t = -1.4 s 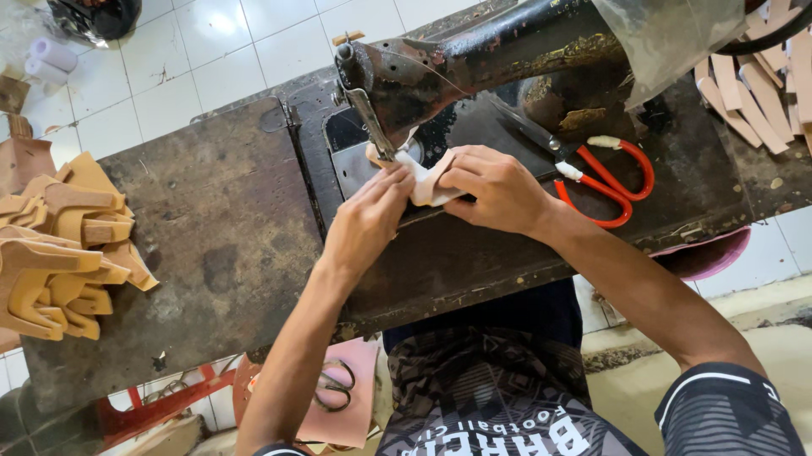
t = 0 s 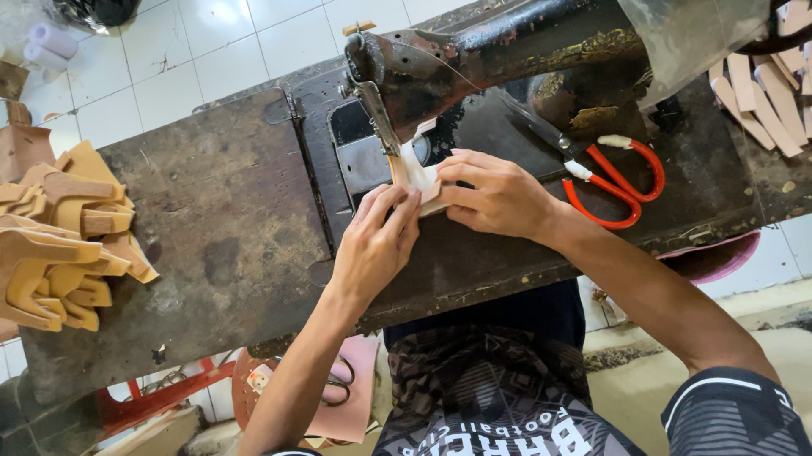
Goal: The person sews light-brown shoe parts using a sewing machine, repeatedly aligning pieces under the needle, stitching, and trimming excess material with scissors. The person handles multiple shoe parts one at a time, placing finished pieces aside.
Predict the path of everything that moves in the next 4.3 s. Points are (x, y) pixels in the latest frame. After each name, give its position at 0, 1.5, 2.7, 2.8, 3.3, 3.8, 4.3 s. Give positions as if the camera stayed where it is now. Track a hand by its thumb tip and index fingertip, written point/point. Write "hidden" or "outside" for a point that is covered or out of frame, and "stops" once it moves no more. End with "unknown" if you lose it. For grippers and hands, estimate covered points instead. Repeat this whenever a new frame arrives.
light-brown shoe upper with white lining: (415, 175) (416, 160) (409, 163) (410, 162) (406, 155) (379, 146) (363, 168)
left hand: (415, 215)/(418, 191) (383, 188)/(402, 169) (396, 177)/(377, 139) (395, 177)/(378, 141) (389, 167)/(384, 131) (387, 174)/(375, 145) (403, 191)/(389, 186)
right hand: (448, 208)/(443, 198) (450, 191)/(435, 177) (423, 127)/(440, 140) (422, 119)/(435, 129) (426, 131)/(410, 124) (422, 136)/(406, 123) (421, 136)/(416, 137)

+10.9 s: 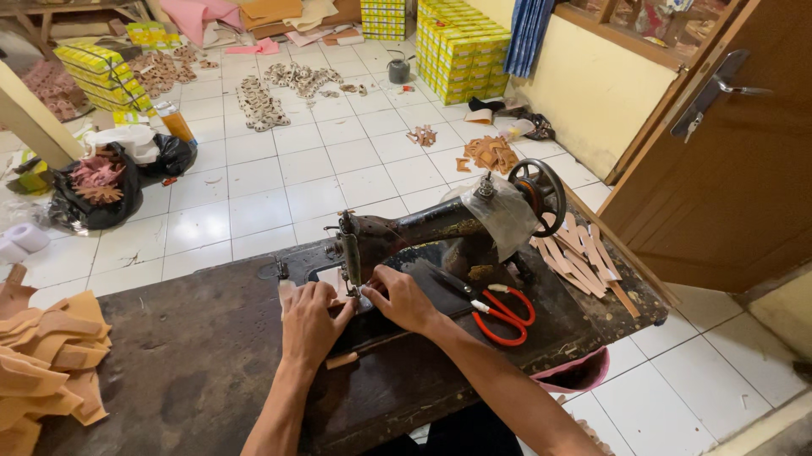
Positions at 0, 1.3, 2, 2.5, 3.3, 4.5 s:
light-brown shoe upper with white lining: (320, 284) (320, 291) (319, 290) (316, 291) (322, 309) (322, 309)
light-brown strap with rounded end: hidden hidden hidden (613, 293) (396, 350) (379, 384)
small white fastener tab: hidden hidden hidden (607, 278) (393, 319) (423, 322)
left hand: (352, 302)/(332, 300) (340, 302)/(320, 303) (338, 303)/(318, 304) (336, 305)/(314, 302) (389, 332)/(386, 327) (382, 359)/(373, 366)
right hand: (361, 290)/(372, 283) (502, 308)/(499, 302) (569, 275)/(577, 275) (607, 290)/(612, 293) (401, 344)/(406, 327) (430, 321)/(436, 317)

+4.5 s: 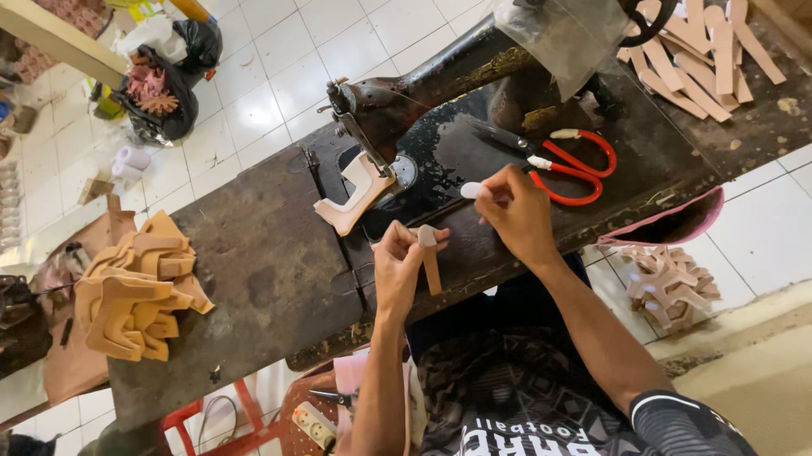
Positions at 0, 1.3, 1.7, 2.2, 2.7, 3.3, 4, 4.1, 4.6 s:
light-brown shoe upper with white lining: (357, 196) (363, 189) (362, 187) (360, 184) (361, 183) (361, 181) (355, 171) stops
light-brown strap with rounded end: (430, 261) (455, 231) (455, 231) (455, 231) (458, 244) (474, 235) stops
small white fastener tab: (472, 190) (400, 184) (398, 185) (394, 181) hidden hidden hidden hidden hidden
left hand: (431, 236)/(423, 243) (398, 210)/(396, 199) (399, 212)/(396, 199) (398, 211)/(399, 179) (398, 211)/(399, 180) (397, 210)/(401, 179) (380, 206)/(394, 187) (380, 203)/(393, 187) (381, 203)/(384, 187)
right hand: (479, 188)/(487, 182) (409, 178)/(425, 175) (407, 177)/(423, 174) (417, 160)/(427, 158) (442, 223)/(439, 210) (422, 139)/(424, 139) (394, 133)/(371, 75) (395, 133)/(375, 75) (419, 138)/(413, 144)

